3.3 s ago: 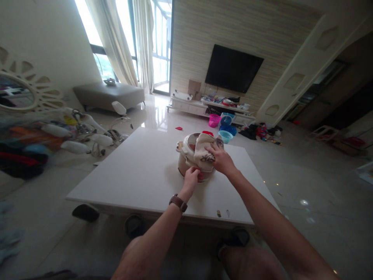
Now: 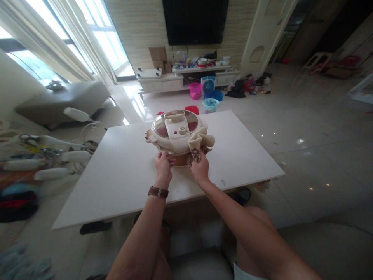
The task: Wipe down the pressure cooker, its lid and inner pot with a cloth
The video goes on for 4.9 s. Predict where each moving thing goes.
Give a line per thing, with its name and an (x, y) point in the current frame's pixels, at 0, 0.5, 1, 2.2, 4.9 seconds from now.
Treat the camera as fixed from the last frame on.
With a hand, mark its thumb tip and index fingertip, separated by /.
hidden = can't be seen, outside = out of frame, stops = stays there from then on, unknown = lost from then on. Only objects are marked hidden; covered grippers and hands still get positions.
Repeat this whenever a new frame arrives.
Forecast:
beige cloth with brown pattern: (199, 145) (203, 145) (204, 137) (198, 155) hidden
left hand: (168, 152)/(166, 153) (168, 152)/(166, 153) (168, 151)/(166, 153) (168, 149)/(166, 153) (188, 155)/(190, 151)
right hand: (193, 159)/(193, 147) (198, 153)/(198, 151) (200, 152)/(197, 144) (194, 159)/(193, 157) unknown

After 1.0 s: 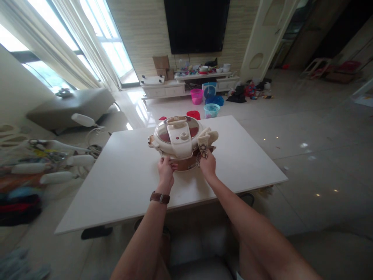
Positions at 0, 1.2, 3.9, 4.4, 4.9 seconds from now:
beige cloth with brown pattern: (206, 142) (199, 160) hidden (204, 159) (221, 147)
left hand: (170, 156)/(168, 158) (170, 153)/(169, 158) (189, 160)/(192, 156) (191, 160)/(193, 156) (166, 165)/(174, 164)
right hand: (201, 157)/(199, 148) (196, 163)/(195, 161) unknown

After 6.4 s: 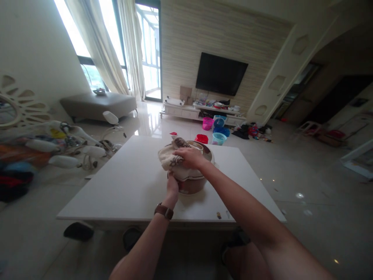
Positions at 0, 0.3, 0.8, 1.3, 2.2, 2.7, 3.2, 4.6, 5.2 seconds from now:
beige cloth with brown pattern: (173, 156) (185, 161) (209, 155) (210, 154) (209, 151) (203, 175) (226, 181) (222, 167) (230, 179)
cream and brown pressure cooker: (191, 169) (191, 169) (191, 169) (191, 169) (191, 169) (191, 169) (191, 169) (198, 164) (209, 164)
left hand: (172, 171)/(181, 176) (173, 172)/(183, 175) (174, 171)/(184, 177) (174, 170)/(183, 177) (173, 170)/(182, 177) (173, 168)/(181, 174) (183, 173)/(172, 172) (194, 183)/(172, 173) (196, 170)/(180, 160)
right hand: (184, 162)/(173, 156) (202, 166)/(188, 159) (219, 162)/(211, 153) (217, 161)/(211, 155) (212, 160)/(207, 152) (207, 194)/(195, 181) (224, 183)/(224, 180) (214, 168)/(215, 167) (220, 176)/(222, 178)

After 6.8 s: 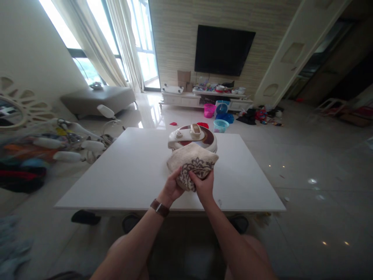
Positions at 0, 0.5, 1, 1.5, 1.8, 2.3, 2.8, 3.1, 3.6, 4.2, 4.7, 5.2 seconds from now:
beige cloth with brown pattern: (192, 163) (177, 146) (173, 156) (186, 173) (186, 173) (186, 173) (182, 170) (197, 178) (175, 147) (165, 156) (178, 140) (165, 155)
left hand: (182, 164)/(191, 165) (182, 160)/(179, 148) (181, 163)/(174, 153) (195, 176)/(188, 169) unknown
right hand: (191, 170)/(203, 163) (205, 161)/(204, 166) (202, 160)/(203, 165) (202, 160)/(204, 164) (201, 161)/(204, 164) (202, 162)/(204, 164) (201, 162)/(204, 164) (201, 162)/(204, 166) (202, 162)/(204, 166) (198, 165)/(201, 169) stops

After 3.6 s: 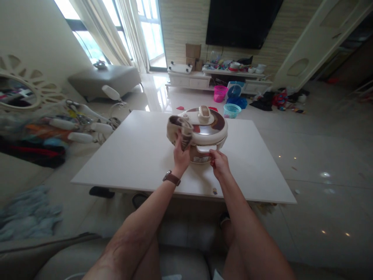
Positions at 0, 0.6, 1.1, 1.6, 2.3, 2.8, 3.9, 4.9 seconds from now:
beige cloth with brown pattern: (180, 131) (170, 140) (184, 123) (170, 140) (177, 123) (155, 123) (185, 152) (164, 137)
left hand: (187, 144)/(184, 134) (175, 137)/(172, 135) (189, 139)/(189, 127) (177, 138)/(175, 137) (184, 139)/(180, 129) (169, 133)/(166, 131) (194, 156)/(193, 152) (169, 139)/(167, 136)

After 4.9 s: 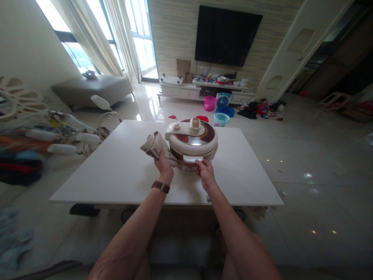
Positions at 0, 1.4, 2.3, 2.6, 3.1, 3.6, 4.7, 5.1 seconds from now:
beige cloth with brown pattern: (156, 148) (233, 138) (205, 141) (213, 139) (209, 148) (196, 155) (206, 166) (209, 169)
left hand: (162, 150)/(160, 146) (185, 164)/(188, 163) (187, 168)/(191, 161) (186, 166)/(190, 160) (190, 159)/(182, 162) (186, 156)/(185, 160) (176, 156)/(177, 158) (198, 159)/(196, 164)
right hand: (196, 159)/(199, 162) (219, 149)/(223, 145) (205, 161)/(207, 143) (212, 155)/(216, 142) (204, 168)/(209, 152) (200, 173)/(202, 154) (197, 171)/(197, 170) (201, 169)/(201, 168)

